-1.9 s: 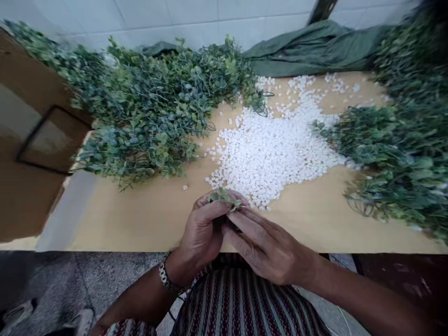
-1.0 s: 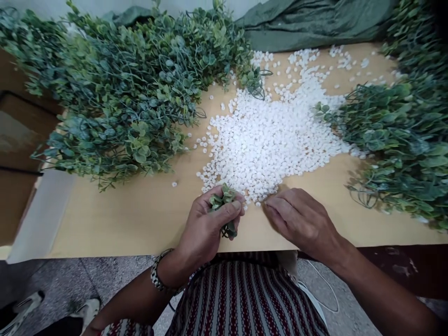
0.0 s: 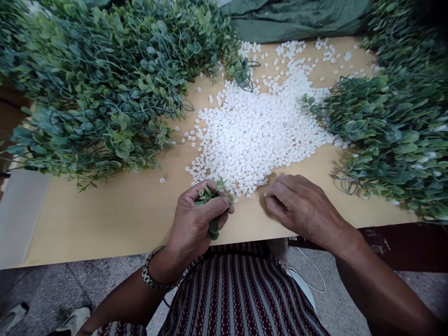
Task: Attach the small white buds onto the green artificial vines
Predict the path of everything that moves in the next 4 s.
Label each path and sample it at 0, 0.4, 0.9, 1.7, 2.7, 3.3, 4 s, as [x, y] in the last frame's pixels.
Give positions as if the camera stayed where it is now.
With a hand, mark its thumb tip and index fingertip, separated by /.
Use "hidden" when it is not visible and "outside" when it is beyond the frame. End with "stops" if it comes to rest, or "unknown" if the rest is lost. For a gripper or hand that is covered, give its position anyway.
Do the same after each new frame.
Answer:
green artificial vine sprig: [213, 203] [215, 203] [223, 203] [240, 195] [243, 185] [247, 190] [243, 194]
small white bud: [265, 195] [267, 195] [264, 196] [259, 192] [260, 182] hidden hidden
left hand: [236, 198]/[221, 199] [236, 202]/[219, 203] [245, 198]/[232, 204] [259, 194]/[249, 201] [256, 185]/[250, 191] [258, 179]/[252, 183] [254, 178]/[250, 181]
right hand: [269, 196]/[272, 204] [273, 196]/[272, 200] [268, 199]/[268, 204] [262, 191]/[263, 198] [265, 188]/[259, 189] [295, 181]/[287, 180] [272, 185]/[267, 188]

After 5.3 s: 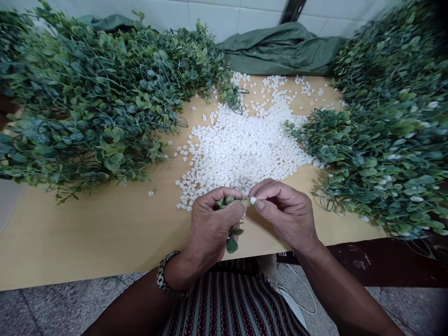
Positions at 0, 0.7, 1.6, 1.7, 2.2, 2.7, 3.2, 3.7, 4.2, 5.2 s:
green artificial vine sprig: [232, 213] [234, 213] [232, 209] [233, 209] [237, 212] [256, 222] [273, 240] [260, 229] [262, 243] [272, 246]
small white bud: hidden hidden hidden hidden hidden hidden hidden hidden [264, 200] [272, 207]
left hand: [249, 201]/[244, 203] [247, 203]/[249, 206] [244, 208]/[251, 215] [246, 208]/[252, 215] [248, 207]/[253, 215] [270, 224]/[262, 218] [266, 227]/[270, 236] [253, 214]/[255, 215] [259, 214]/[263, 223] [267, 214]/[274, 225]
right hand: [255, 202]/[257, 207] [257, 206]/[257, 209] [259, 211]/[256, 214] [259, 212]/[256, 214] [259, 212]/[252, 214] [268, 217]/[266, 230] [282, 224]/[279, 220] [268, 204]/[260, 205] [268, 203]/[264, 204] [273, 207]/[271, 214]

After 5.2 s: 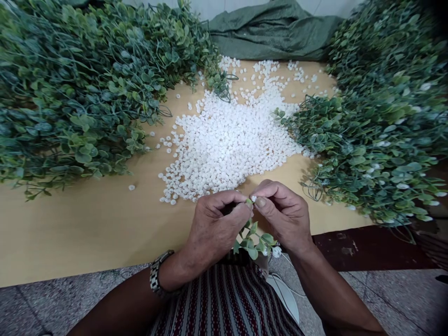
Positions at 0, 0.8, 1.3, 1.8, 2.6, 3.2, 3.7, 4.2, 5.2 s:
green artificial vine sprig: [252, 239] [256, 236] [256, 239] [256, 240] [262, 217] hidden hidden hidden hidden
small white bud: [253, 199] [253, 197] [252, 199] [256, 201] [259, 178] hidden hidden hidden hidden
left hand: [249, 206]/[255, 218] [246, 205]/[254, 214] [247, 203]/[256, 215] [253, 202]/[259, 215] [271, 182]/[258, 190] [234, 172]/[222, 165] [139, 184]/[149, 181] outside/[22, 170] outside/[27, 151]
right hand: [255, 199]/[253, 206] [255, 203]/[252, 200] [253, 207]/[248, 201] [259, 209]/[254, 201] [283, 208]/[285, 167] [393, 140]/[393, 107] unknown

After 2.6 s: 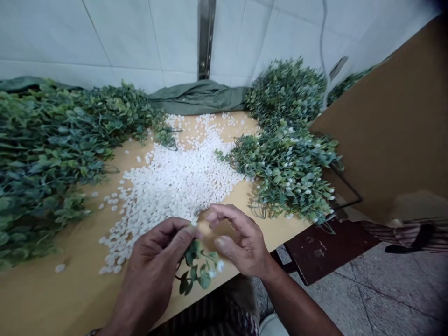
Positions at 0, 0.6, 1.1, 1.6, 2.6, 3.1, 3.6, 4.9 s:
green artificial vine sprig: hidden hidden hidden hidden outside outside [44, 284] [133, 311]
left hand: [202, 226]/[196, 234] [167, 227]/[164, 218] [65, 269]/[80, 260] outside outside outside [59, 297]/[58, 265] [162, 303]/[161, 299]
right hand: [215, 248]/[210, 210] [286, 168]/[275, 149] unknown

